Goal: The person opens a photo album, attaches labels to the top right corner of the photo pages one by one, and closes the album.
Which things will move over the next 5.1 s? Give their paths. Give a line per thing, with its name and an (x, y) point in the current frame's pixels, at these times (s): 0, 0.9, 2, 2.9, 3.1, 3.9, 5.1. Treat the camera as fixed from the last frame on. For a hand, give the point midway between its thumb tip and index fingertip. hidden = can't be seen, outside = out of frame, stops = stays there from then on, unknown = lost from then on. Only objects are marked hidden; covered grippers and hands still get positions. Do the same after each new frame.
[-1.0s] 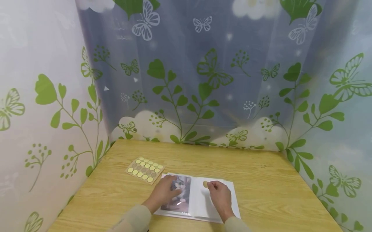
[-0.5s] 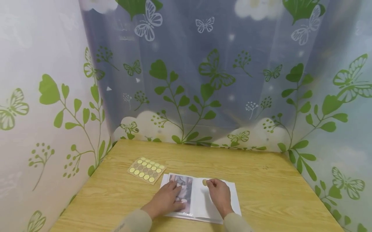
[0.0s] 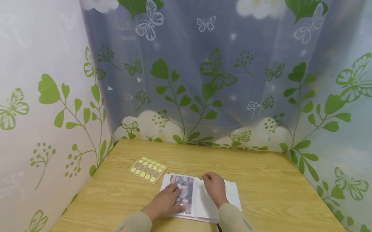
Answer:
right hand: (202, 173) (196, 172) (191, 177) (189, 181) (189, 183) (189, 184) (186, 183)

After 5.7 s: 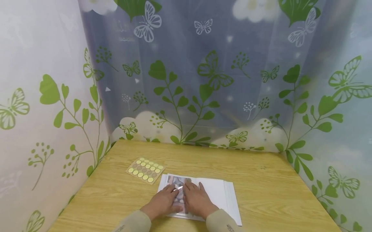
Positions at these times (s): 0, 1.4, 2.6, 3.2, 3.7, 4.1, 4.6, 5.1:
left hand: (181, 195) (181, 195) (181, 195) (180, 195) (172, 188) (167, 186) (166, 186) (164, 188)
right hand: (184, 186) (185, 180) (185, 182) (194, 182) (213, 182) (225, 184) (228, 190) (227, 193)

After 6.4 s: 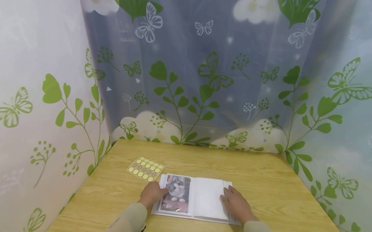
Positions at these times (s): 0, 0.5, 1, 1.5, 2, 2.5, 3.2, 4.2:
left hand: (165, 187) (165, 185) (162, 183) (166, 187) (164, 183) (165, 181) (169, 172) (191, 167)

